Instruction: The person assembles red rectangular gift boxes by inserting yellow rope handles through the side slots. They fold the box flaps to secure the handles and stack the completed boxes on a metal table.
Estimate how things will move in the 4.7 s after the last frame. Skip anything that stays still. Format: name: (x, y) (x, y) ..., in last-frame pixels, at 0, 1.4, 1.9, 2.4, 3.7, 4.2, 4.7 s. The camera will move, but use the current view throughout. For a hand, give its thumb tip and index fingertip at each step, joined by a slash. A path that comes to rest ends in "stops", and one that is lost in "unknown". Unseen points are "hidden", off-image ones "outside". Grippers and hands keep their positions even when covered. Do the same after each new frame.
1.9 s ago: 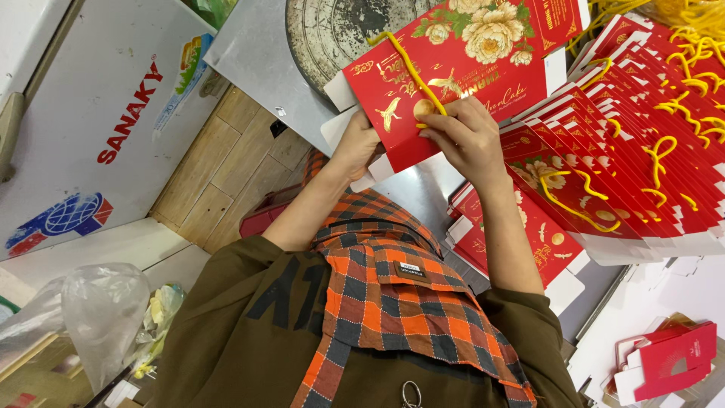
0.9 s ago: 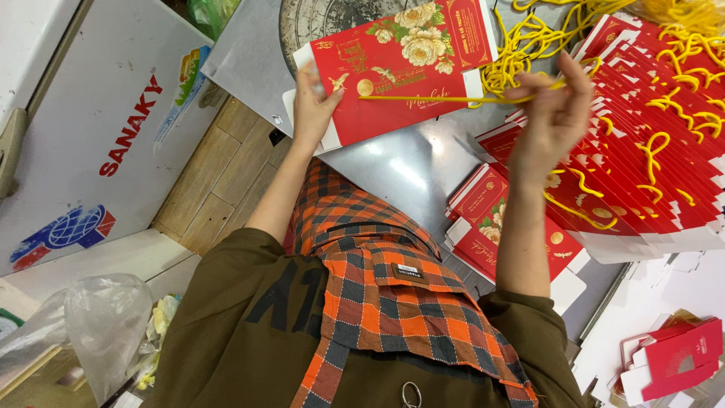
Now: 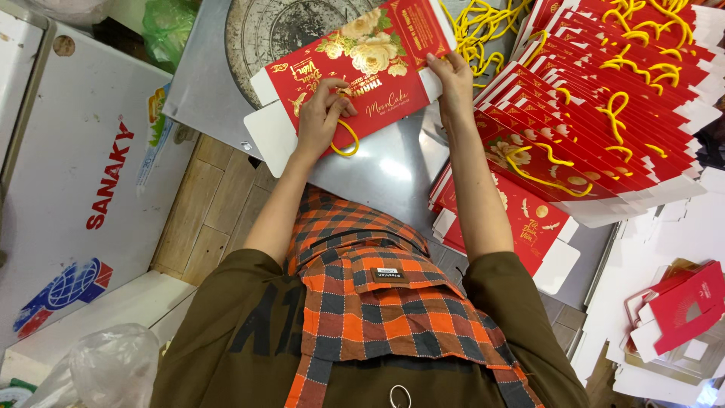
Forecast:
red floral gift box: (353, 77) (332, 95) (329, 106) (326, 100) (383, 60) (611, 129) (596, 169)
yellow rope handle: (351, 142) (344, 140) (344, 144) (346, 140) (302, 98) (452, 145) (529, 138)
left hand: (347, 97)/(348, 90) (369, 112)/(358, 109) (370, 130)/(362, 113) (354, 103)/(348, 103) (334, 109)/(348, 95) (425, 137)/(443, 122) (474, 164)/(506, 125)
right hand: (431, 56)/(435, 50) (415, 124)/(400, 104) (384, 120)/(383, 108) (388, 115)/(388, 102) (412, 142)/(431, 91) (560, 170)/(568, 170) (618, 196)/(628, 199)

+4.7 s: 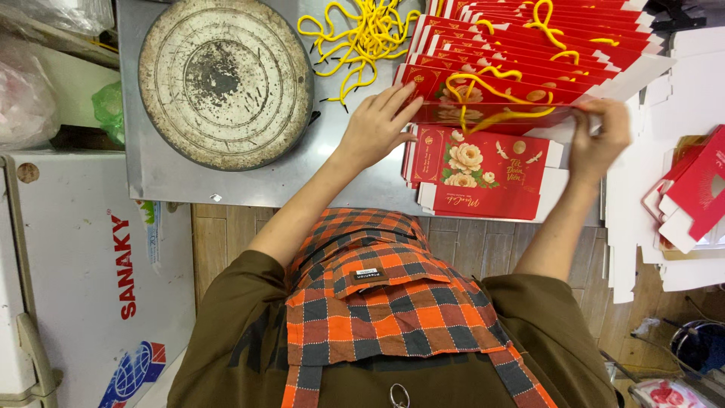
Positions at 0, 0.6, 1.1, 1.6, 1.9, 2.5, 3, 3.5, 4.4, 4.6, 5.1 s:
red floral gift box: (489, 176) (495, 173) (500, 166) (434, 121) (344, 133) (272, 160) (152, 65) (255, 39) (252, 37) (252, 39) (273, 34)
yellow rope handle: hidden hidden hidden hidden hidden hidden hidden outside (338, 32) (335, 39) (329, 57)
left hand: (411, 139)/(421, 92) (412, 132)/(430, 85) (413, 128)/(427, 85) (393, 119)/(368, 57) (305, 139)/(264, 110) (238, 210)/(238, 190) (163, 146)/(165, 146) (243, 111)/(261, 94) (262, 122)/(272, 89) (251, 123)/(269, 91) (285, 120)/(298, 99)
right hand: (574, 112)/(584, 111) (455, 218)/(461, 179) (542, 175)/(535, 172) (497, 100)/(487, 95) (379, 110)/(379, 104) (242, 147)/(248, 130) outside outside (301, 80)/(289, 71) (293, 91)/(290, 72) (308, 109)/(307, 101)

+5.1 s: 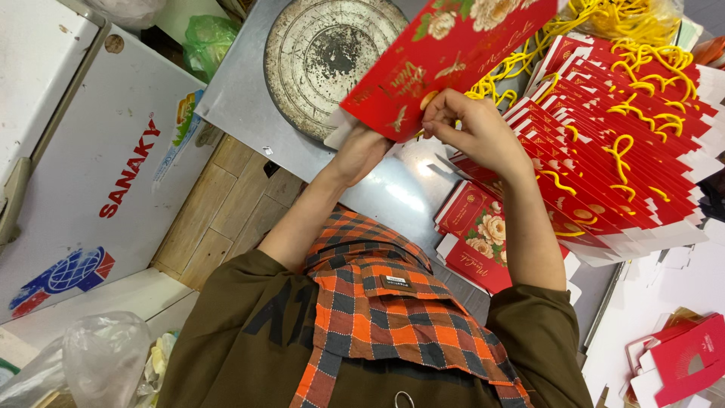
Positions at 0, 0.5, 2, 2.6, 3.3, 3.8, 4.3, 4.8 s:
red floral gift box: (442, 57) (449, 66) (433, 59) (446, 82) (379, 72) (362, 80) stops
yellow rope handle: (470, 95) (437, 113) (483, 95) (448, 169) (428, 97) (369, 112) (371, 108) (366, 124)
left hand: (389, 124)/(407, 113) (392, 130)/(408, 113) (394, 129)/(406, 113) (401, 136)/(406, 125) (330, 93)/(316, 79) (372, 105)/(363, 90) (380, 104)/(372, 100) (371, 95)/(368, 94)
right hand: (428, 125)/(430, 119) (437, 124)/(463, 112) (427, 117)/(447, 118) (420, 131)/(433, 121) (503, 98)/(496, 88) (452, 86)/(468, 68) (431, 76)/(448, 63) (417, 88)/(412, 82)

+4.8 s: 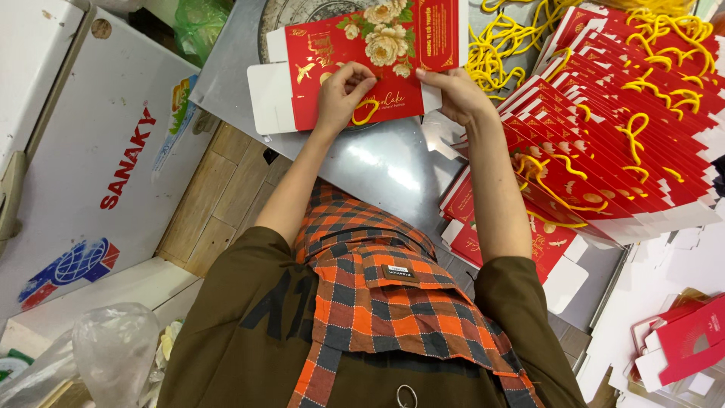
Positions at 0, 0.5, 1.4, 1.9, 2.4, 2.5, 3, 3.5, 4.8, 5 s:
red floral gift box: (368, 66) (363, 59) (352, 94) (345, 95) (347, 95) (346, 96) (347, 103) (342, 101) (360, 101) (358, 95)
yellow rope handle: (367, 111) (363, 84) (364, 137) (359, 129) (357, 139) (359, 137) (350, 141) (353, 137) (371, 113) (357, 98)
left hand: (372, 79)/(369, 79) (376, 80)/(374, 77) (379, 115)/(372, 112) (364, 115)/(365, 113) (369, 114)/(368, 106) (373, 119)/(369, 110) (372, 125)/(362, 113) (366, 118)/(357, 112) (372, 154)/(381, 110) (328, 118)/(347, 102)
right hand: (421, 73)/(415, 65) (413, 79)/(409, 73) (413, 116)/(410, 117) (404, 114)/(390, 106) (386, 118)/(388, 101) (388, 119)/(391, 102) (396, 124)/(389, 117) (383, 126)/(386, 108) (425, 103)/(431, 90) (445, 95)/(451, 75)

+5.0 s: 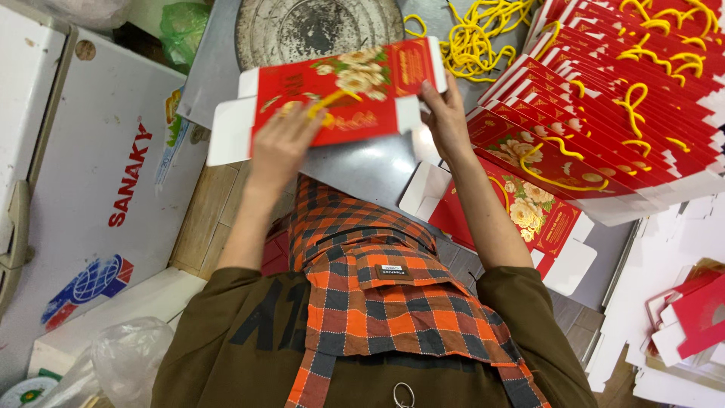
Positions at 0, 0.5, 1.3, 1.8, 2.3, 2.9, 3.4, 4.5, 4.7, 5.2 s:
red floral gift box: (334, 96) (359, 118) (350, 80) (368, 93) (361, 88) (340, 92) (334, 52) (345, 56) (350, 62) (332, 57)
yellow rope handle: (334, 100) hidden hidden hidden hidden hidden (302, 39) (322, 37) (329, 49) (299, 40)
yellow rope handle: hidden hidden hidden hidden hidden (419, 94) (362, 70) (386, 84) (383, 89) (382, 82)
left hand: (307, 123)/(324, 106) (329, 114)/(333, 82) (234, 71)/(213, 64) (242, 137)/(286, 128) (280, 126)/(321, 121) (264, 117)/(310, 108) (349, 138)/(336, 113) (350, 157)/(345, 146) (340, 139)/(341, 132) (355, 134)/(357, 115)
right hand: (423, 87)/(428, 65) (400, 105)/(410, 77) (440, 61)/(439, 38) (456, 49)/(454, 28) (438, 29)/outside (406, 101)/(419, 99) (365, 77)/(394, 60) (377, 96)/(408, 109) (375, 100)/(405, 110) (378, 90)/(402, 97)

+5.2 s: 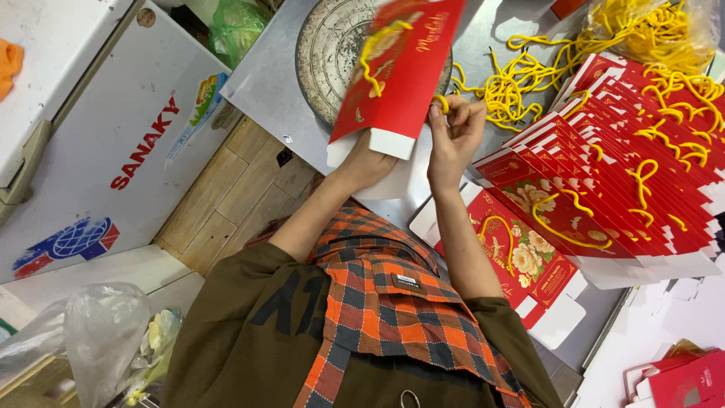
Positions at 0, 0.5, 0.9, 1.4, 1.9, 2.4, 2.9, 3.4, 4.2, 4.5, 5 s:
red floral gift box: (399, 70) (401, 71) (408, 72) (413, 76) (422, 76) (427, 76) (418, 71) (418, 65) (434, 73) (439, 73) (447, 72)
yellow rope handle: (374, 48) (381, 56) (386, 57) (394, 52) (396, 51) (409, 65) (392, 54) (400, 46) (420, 61) (426, 55) (429, 58)
yellow rope handle: (442, 103) (430, 110) (424, 110) (432, 116) (444, 111) (461, 106) (467, 101) (511, 106) (462, 75) (466, 84) (470, 88)
left hand: (401, 144)/(407, 128) (399, 131)/(397, 121) (394, 127)/(397, 113) (406, 134)/(403, 117) (408, 144)/(406, 133) (405, 157)/(411, 141) (413, 205)/(417, 141) (423, 184)/(421, 119) (382, 181)/(406, 120) (389, 183)/(408, 116) (393, 158)/(414, 111)
right hand: (436, 109)/(457, 120) (421, 119)/(440, 121) (416, 116)/(440, 117) (428, 119)/(445, 123) (434, 121)/(446, 130) (458, 115)/(470, 124) (464, 107)/(478, 117) (510, 110)/(517, 121) (459, 91)/(465, 85) (463, 92)/(485, 87) (460, 94)/(481, 95)

